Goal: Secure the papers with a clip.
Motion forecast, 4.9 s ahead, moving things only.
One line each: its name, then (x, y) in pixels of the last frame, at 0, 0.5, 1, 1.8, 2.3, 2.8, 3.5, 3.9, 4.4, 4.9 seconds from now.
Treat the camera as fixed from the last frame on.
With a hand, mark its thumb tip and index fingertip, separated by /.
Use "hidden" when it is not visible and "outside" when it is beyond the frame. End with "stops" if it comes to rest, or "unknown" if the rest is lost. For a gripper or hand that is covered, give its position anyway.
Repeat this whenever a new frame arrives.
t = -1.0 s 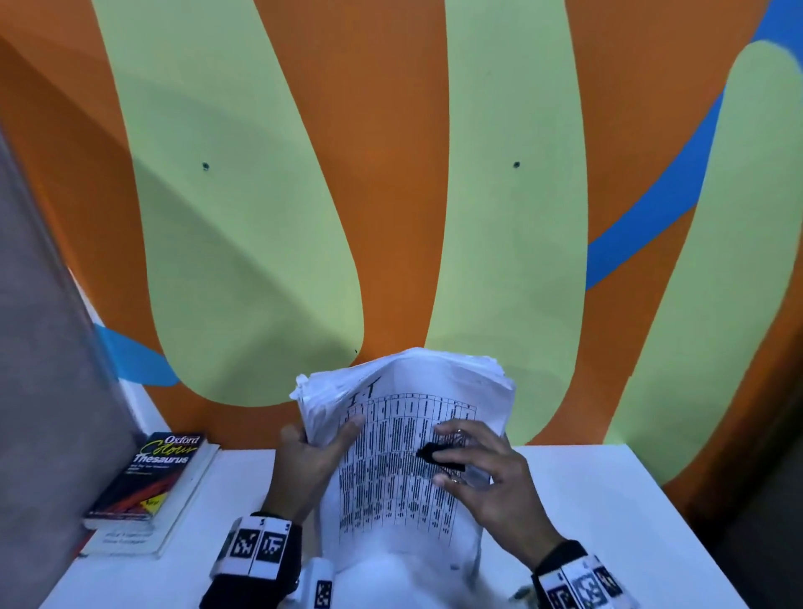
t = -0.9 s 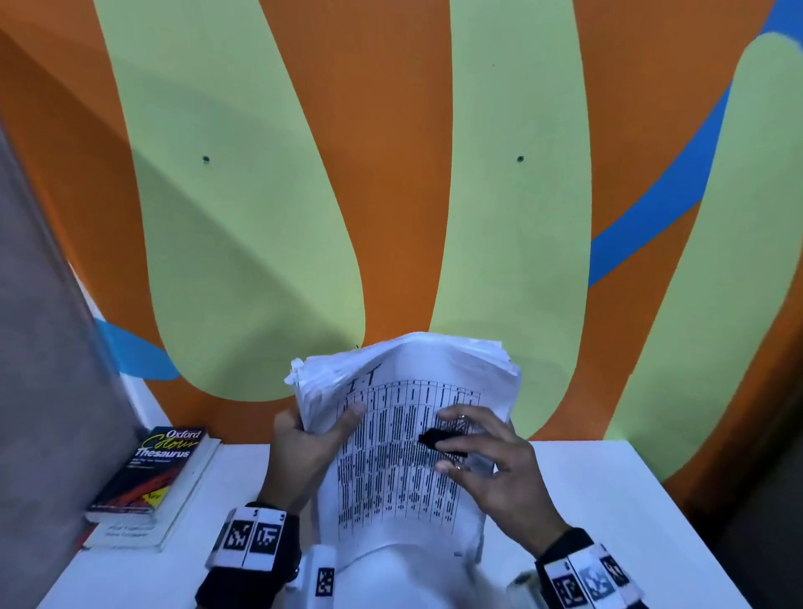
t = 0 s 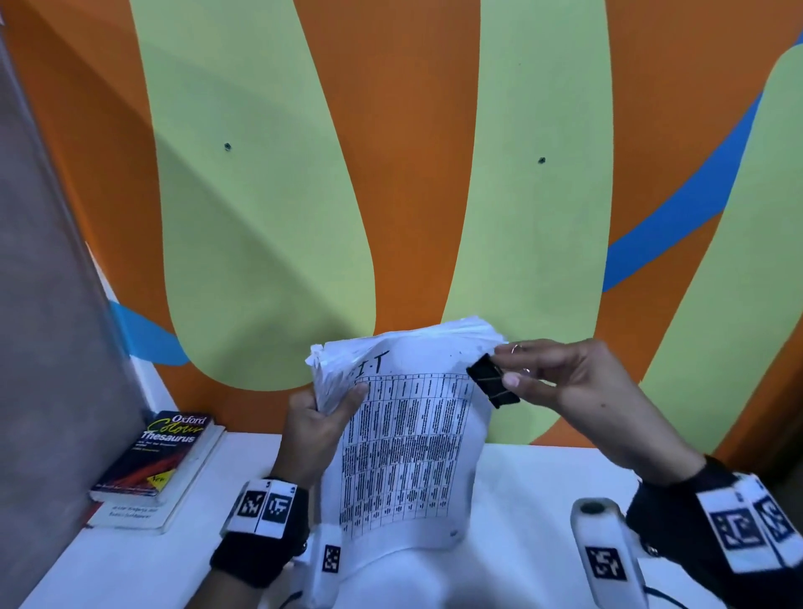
stack of printed papers: (401, 442) (422, 450) (429, 451) (432, 470) (409, 452) (414, 461) (412, 499) (402, 568) (398, 568) (397, 555)
black binder clip: (492, 380) (459, 343) (445, 358) (443, 369) (402, 348) (401, 361) (407, 367) (391, 461) (389, 459) (389, 451)
left hand: (361, 388)/(352, 414) (392, 396)/(394, 397) (400, 403)/(401, 377) (401, 402)/(400, 406) (358, 387)/(348, 418) (379, 426)/(353, 403) (368, 535)/(361, 529) (375, 580)/(337, 542) outside outside/(342, 580)
right hand: (505, 382)/(495, 356) (472, 361)/(468, 325) (455, 367)/(447, 338) (427, 427)/(422, 347) (473, 401)/(476, 379) (475, 436)/(503, 407) (479, 550)/(487, 526) (465, 603)/(473, 551) outside outside

